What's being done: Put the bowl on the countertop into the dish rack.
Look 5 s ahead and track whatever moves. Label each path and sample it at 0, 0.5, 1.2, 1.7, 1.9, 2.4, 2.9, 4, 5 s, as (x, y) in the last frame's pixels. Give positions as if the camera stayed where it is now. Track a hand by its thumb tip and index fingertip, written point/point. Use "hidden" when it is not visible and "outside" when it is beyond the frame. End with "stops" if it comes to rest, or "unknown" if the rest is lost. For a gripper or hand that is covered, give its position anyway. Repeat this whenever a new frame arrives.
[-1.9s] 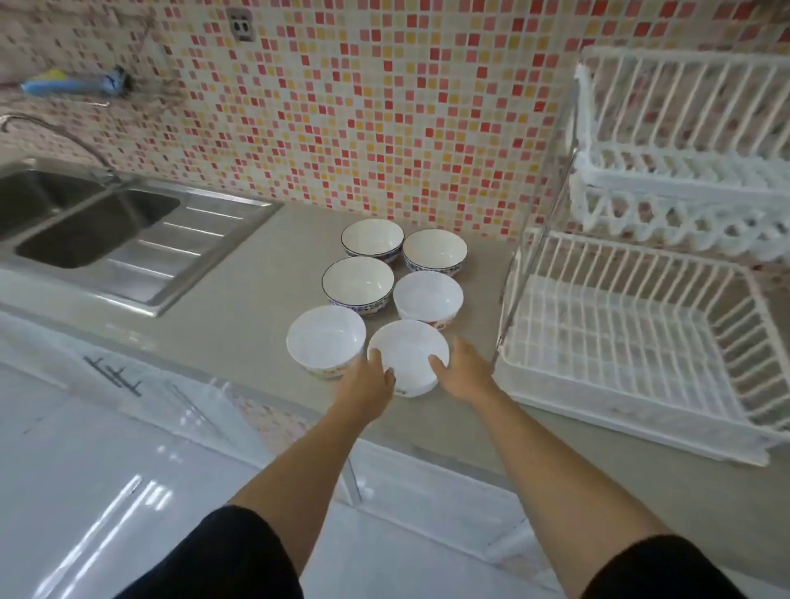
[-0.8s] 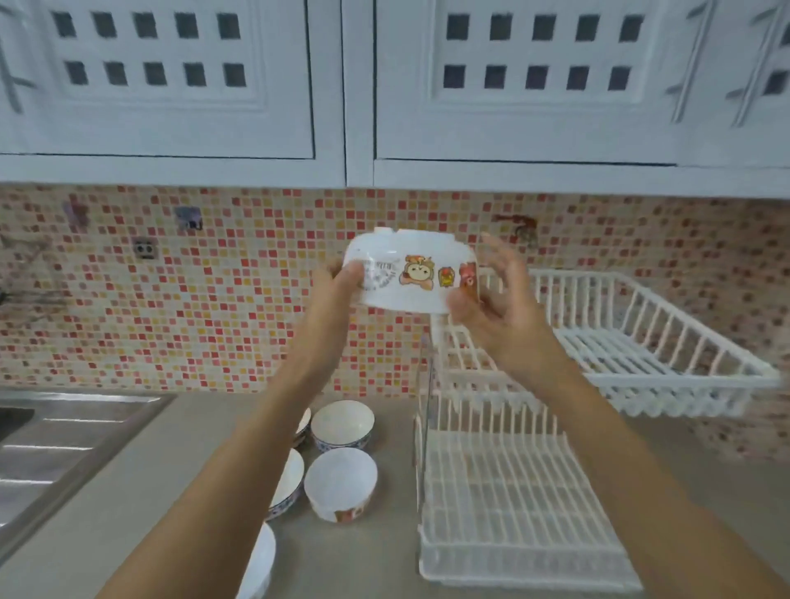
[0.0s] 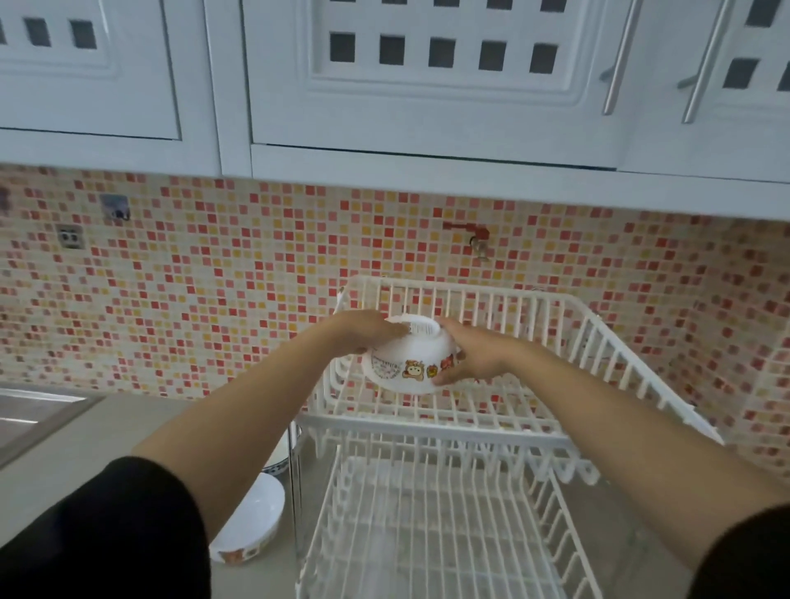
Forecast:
white bowl with cartoon print: (411, 354) (298, 327) (298, 327) (298, 327) (298, 327) (298, 327) (298, 327) hidden hidden
white bowl with cartoon print: outside outside outside (132, 365) (101, 290) (371, 249) (420, 330) (423, 345) (423, 345)
left hand: (411, 324)/(387, 332) (306, 258)/(296, 251) outside (51, 406)/(53, 356) (21, 290)/(24, 272) (320, 213)/(337, 229) (420, 350)/(405, 303) (166, 382)/(167, 405) (204, 513)/(204, 522)
right hand: (429, 381)/(431, 323) (334, 298)/(343, 241) (87, 598)/(144, 554) (126, 398)/(171, 350) (86, 291)/(148, 279) (382, 279)/(418, 231) (426, 365)/(438, 296) (199, 388)/(235, 351) (249, 550)/(277, 492)

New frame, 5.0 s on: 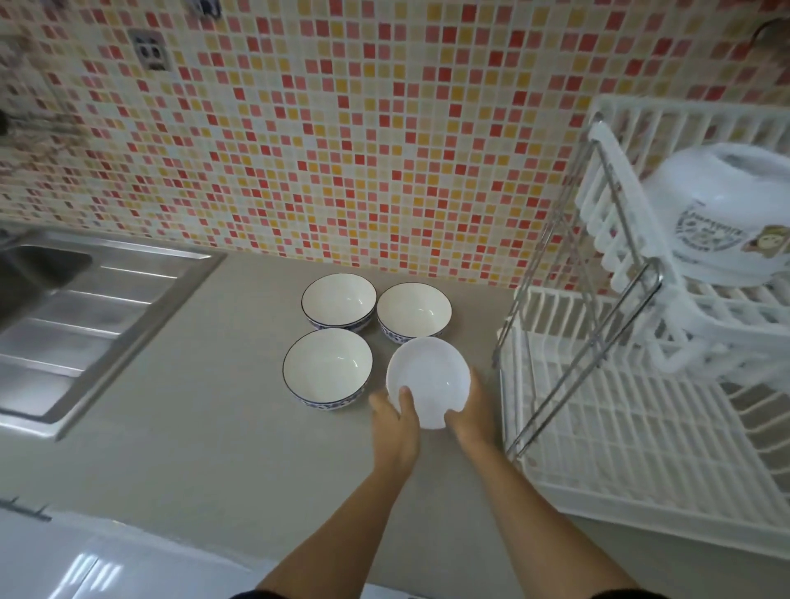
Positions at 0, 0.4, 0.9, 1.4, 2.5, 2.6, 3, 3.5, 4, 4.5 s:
white bowl with brown bear print: (428, 382) (397, 355) (769, 162) outside (784, 216) stops
blue floral ceramic bowl: (327, 368) (327, 368) (327, 368) (327, 368) (327, 368) (327, 368) (327, 368) (331, 369) (325, 363) (536, 203)
left hand: (403, 385)/(395, 390) (332, 347)/(351, 349) (555, 165)/(596, 68) outside (417, 232)/(378, 200) (359, 290)/(329, 262) (301, 361)/(281, 365) (286, 374)/(280, 375) (263, 368)/(269, 363) (269, 111)/(346, 199)
right hand: (445, 418)/(456, 365) (451, 343)/(461, 352) unknown

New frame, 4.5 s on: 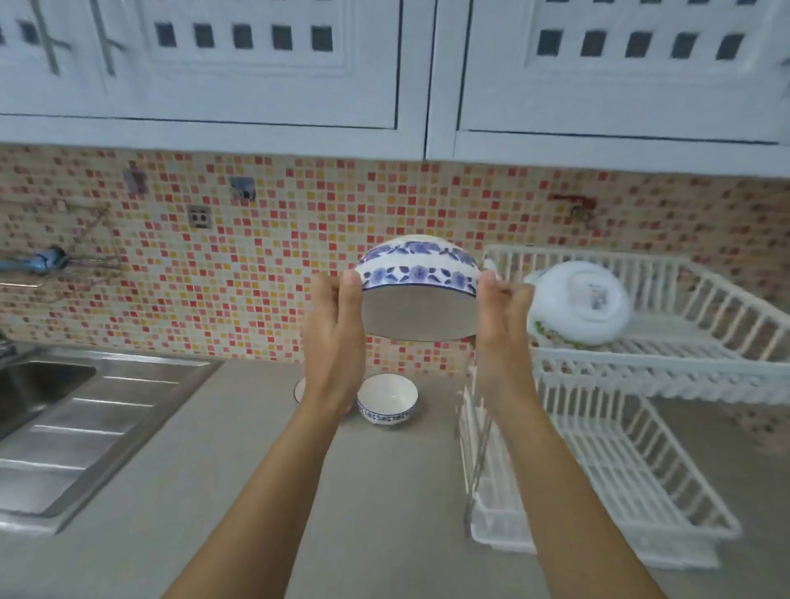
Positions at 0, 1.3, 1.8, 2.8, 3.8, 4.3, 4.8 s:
blue floral ceramic bowl: (418, 288) (712, 316) (680, 317) (667, 331) stops
blue floral ceramic bowl: (388, 399) (388, 399) (388, 399) (388, 399) (387, 393) (390, 412) (371, 381)
left hand: (350, 268)/(365, 292) (715, 353)/(666, 285) (676, 346)/(652, 284) (465, 250)/(453, 230) (369, 404)/(363, 406) (365, 424)/(358, 406) (323, 357)/(335, 365)
right hand: (477, 268)/(481, 291) (744, 351)/(689, 285) (712, 352)/(662, 293) (515, 257)/(517, 226) (401, 390)/(419, 385) (413, 429)/(421, 410) (401, 370)/(411, 368)

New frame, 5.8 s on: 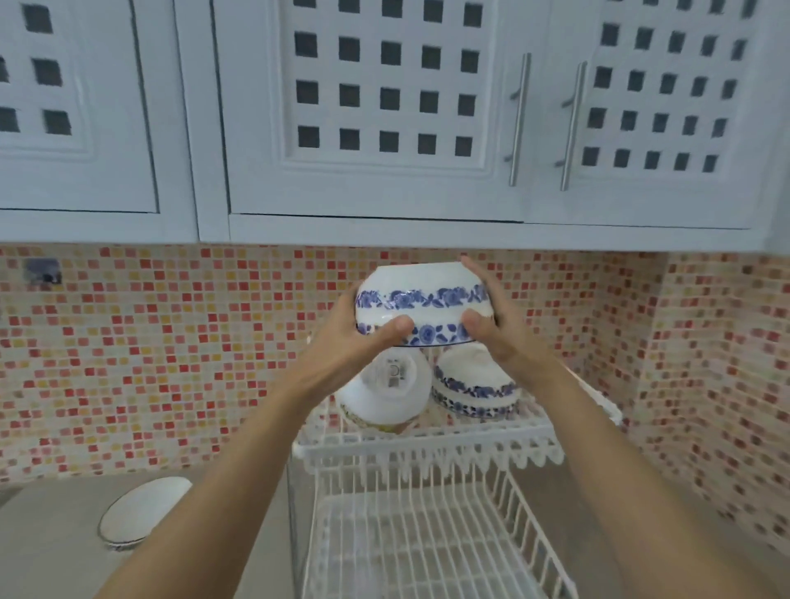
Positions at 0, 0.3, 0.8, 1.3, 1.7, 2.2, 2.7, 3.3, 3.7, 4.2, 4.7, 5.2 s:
blue floral ceramic bowl: (423, 304) (491, 311) (487, 348) (481, 367) stops
blue patterned ceramic bowl: (142, 513) (142, 513) (142, 513) (142, 513) (142, 513) (142, 513) (142, 513) (142, 513) (140, 507) (140, 563) (112, 585) outside
left hand: (420, 326)/(391, 286) (499, 336)/(477, 290) (496, 377)/(473, 306) (487, 392)/(460, 337) (457, 332)/(453, 292) (215, 336)/(216, 314) (14, 529)/(18, 509) outside/(65, 598) outside outside (73, 598)/outside outside/(19, 588)
right hand: (460, 314)/(458, 259) (523, 329)/(507, 264) (513, 378)/(492, 313) (511, 393)/(484, 338) (487, 351)/(478, 304) (258, 347)/(274, 317) (103, 504)/(143, 461) (164, 525)/(200, 517) (160, 530)/(174, 525) (172, 597)/(177, 575) outside/(158, 584) outside/(146, 569)

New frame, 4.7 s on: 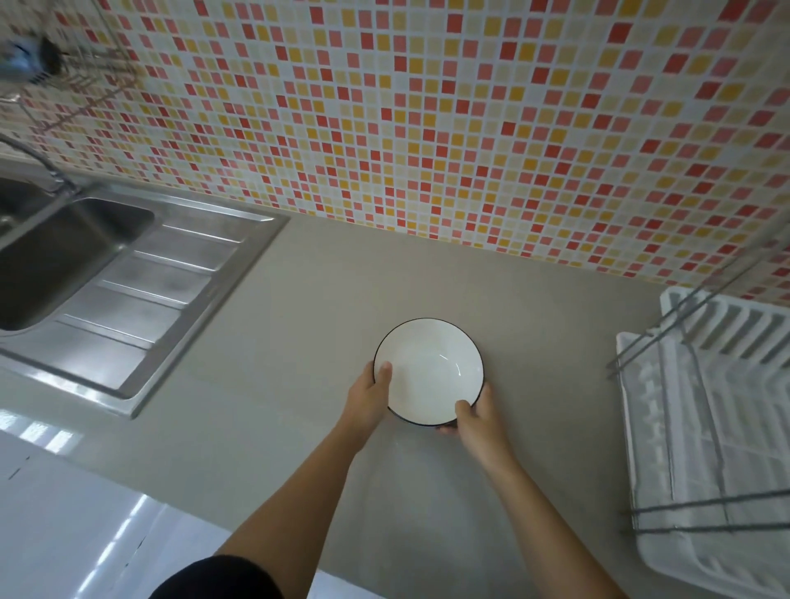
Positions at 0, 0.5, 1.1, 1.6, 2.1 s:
blue patterned ceramic bowl: (428, 372) (461, 476) hidden hidden hidden
left hand: (388, 363)/(395, 363) (373, 427)/(392, 396) unknown
right hand: (462, 407)/(460, 376) (511, 465)/(525, 422) unknown

